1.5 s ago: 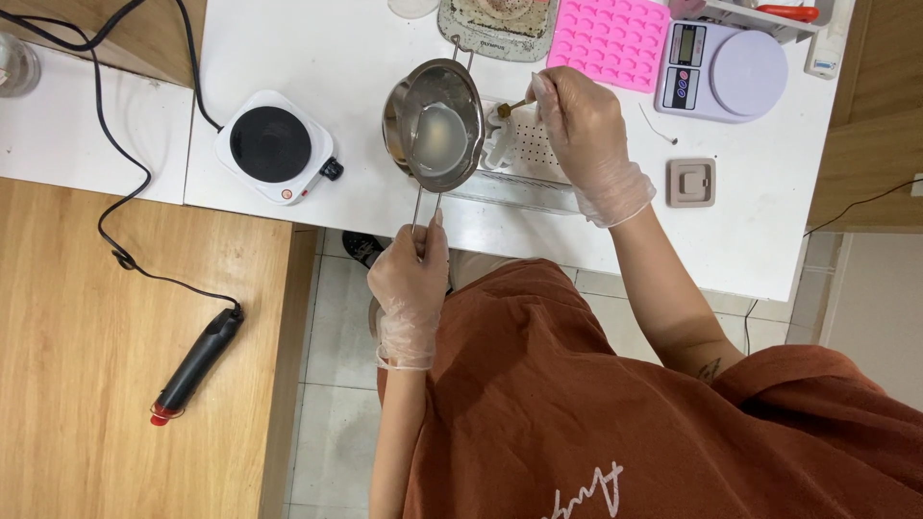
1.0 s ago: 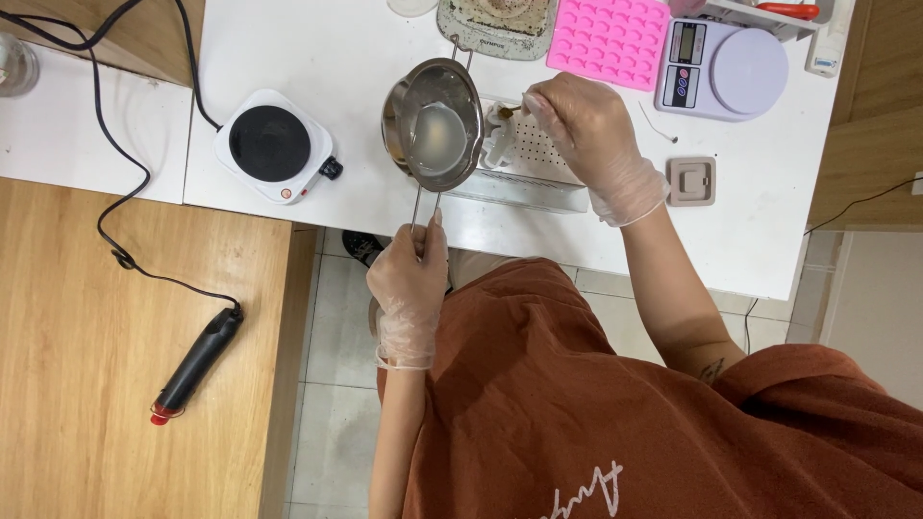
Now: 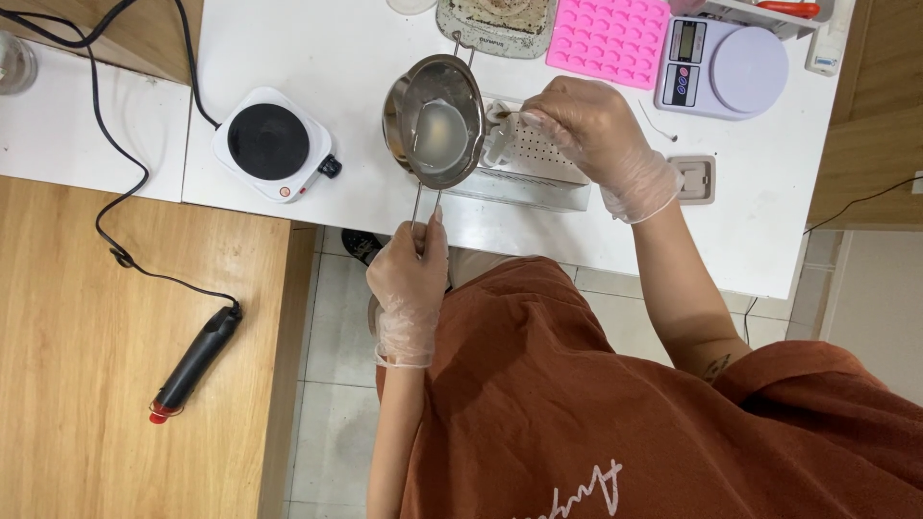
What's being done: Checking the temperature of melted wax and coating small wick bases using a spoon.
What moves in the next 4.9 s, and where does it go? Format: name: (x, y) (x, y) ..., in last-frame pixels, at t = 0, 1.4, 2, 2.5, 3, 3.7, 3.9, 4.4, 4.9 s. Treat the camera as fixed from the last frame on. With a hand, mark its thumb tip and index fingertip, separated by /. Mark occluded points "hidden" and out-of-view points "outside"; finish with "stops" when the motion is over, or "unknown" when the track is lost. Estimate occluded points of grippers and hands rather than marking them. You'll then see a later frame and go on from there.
small gold spoon: (521, 111) (527, 99) (522, 108) (514, 112) (513, 124) (548, 128) (553, 128) (543, 137) (510, 124)
right hand: (522, 121)/(526, 114) (533, 77)/(533, 95) (520, 109)/(529, 109) (566, 79)/(544, 109) (573, 77)/(548, 111) (619, 91)/(590, 121) (615, 100)/(587, 127) (596, 124)/(578, 147) (574, 98)/(546, 124)

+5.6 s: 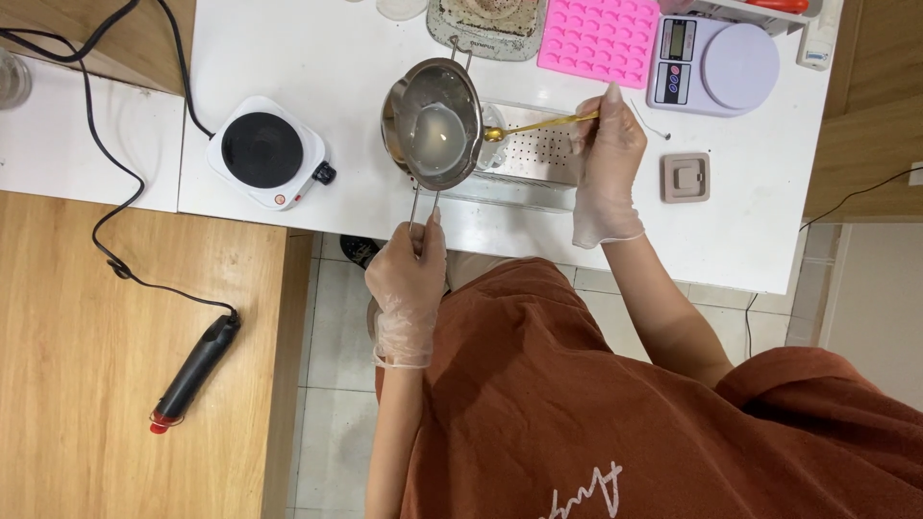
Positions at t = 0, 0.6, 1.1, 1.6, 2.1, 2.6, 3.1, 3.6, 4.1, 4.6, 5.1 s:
small gold spoon: (542, 125) (530, 152) (520, 114) (505, 119) (543, 108) (544, 110) (540, 108) (539, 109) (550, 101) (571, 112) (551, 108)
right hand: (615, 87)/(584, 119) (565, 162)/(563, 170) (588, 94)/(557, 117) (572, 85)/(543, 115) (613, 79)/(583, 107) (610, 83)/(581, 108) (609, 81)/(579, 107) (606, 85)/(577, 109) (623, 75)/(591, 100) (648, 87)/(613, 115) (621, 84)/(588, 110)

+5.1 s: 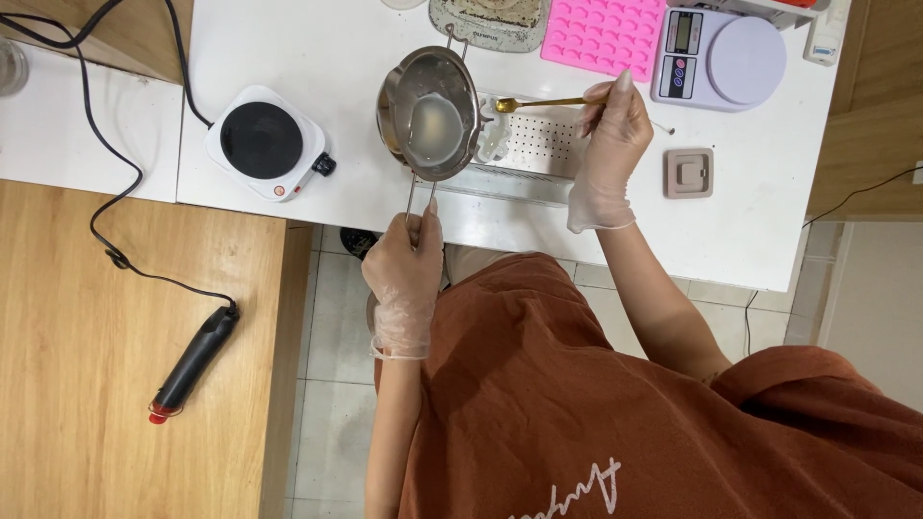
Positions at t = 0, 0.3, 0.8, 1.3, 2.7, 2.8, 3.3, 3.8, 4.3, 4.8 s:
small gold spoon: (554, 102) (550, 98) (541, 95) (532, 101) (542, 110) (542, 109) (513, 116) (501, 124) (534, 135) (539, 132)
right hand: (625, 78)/(591, 104) (617, 77)/(584, 101) (599, 87)/(571, 105) (572, 100)/(558, 113) (588, 110)/(572, 123) (595, 109)/(576, 124) (578, 91)/(550, 116) (562, 88)/(538, 118) (607, 96)/(580, 128) (602, 112)/(577, 137)

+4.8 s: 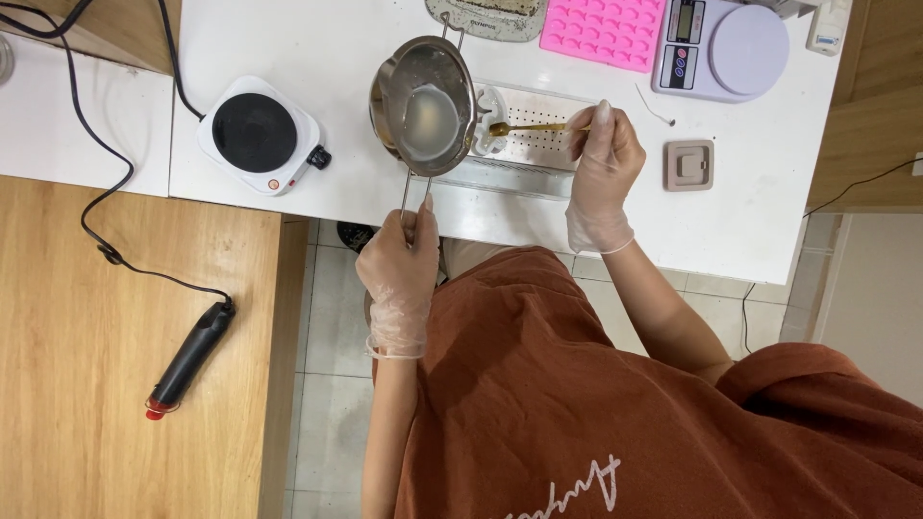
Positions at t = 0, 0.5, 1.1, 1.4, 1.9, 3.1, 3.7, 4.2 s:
steel melting pot with wire handle: (424, 108) (425, 106) (434, 107) (431, 107) (425, 107) (421, 106) (346, 91) (225, 106)
small gold spoon: (539, 127) (530, 135) (496, 116) (513, 111) (547, 118) (520, 130) (397, 104) (313, 111)
left hand: (428, 205)/(419, 235) (429, 203)/(420, 232) (438, 204)/(429, 230) (434, 204)/(425, 233) (428, 203)/(419, 234) (427, 202)/(418, 229) (388, 186)/(398, 217) (317, 166)/(341, 193)
right hand: (603, 107)/(578, 132) (562, 151)/(562, 155) (557, 83)/(531, 110) (587, 72)/(557, 105) (622, 85)/(592, 116) (553, 135)/(549, 147) (450, 129)/(435, 137) (353, 124)/(343, 130)

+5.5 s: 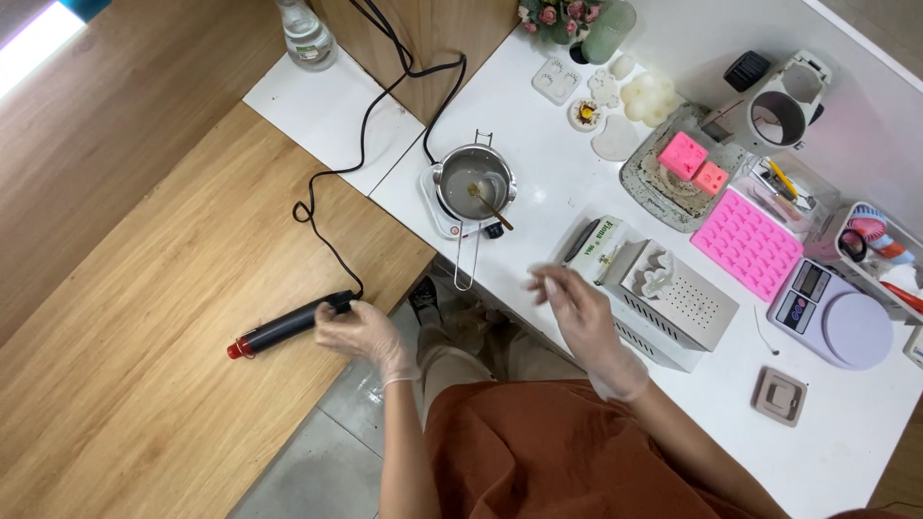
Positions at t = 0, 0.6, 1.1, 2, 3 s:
black heat gun with red nozzle: (291, 324) (279, 362) (267, 287) hidden outside
left hand: (358, 303)/(335, 298) (292, 356)/(278, 346) (115, 340)/(255, 274) outside outside
right hand: (548, 288)/(532, 274) (576, 369)/(567, 352) (621, 316)/(614, 273) outside/(866, 236) (839, 304)/(829, 190)

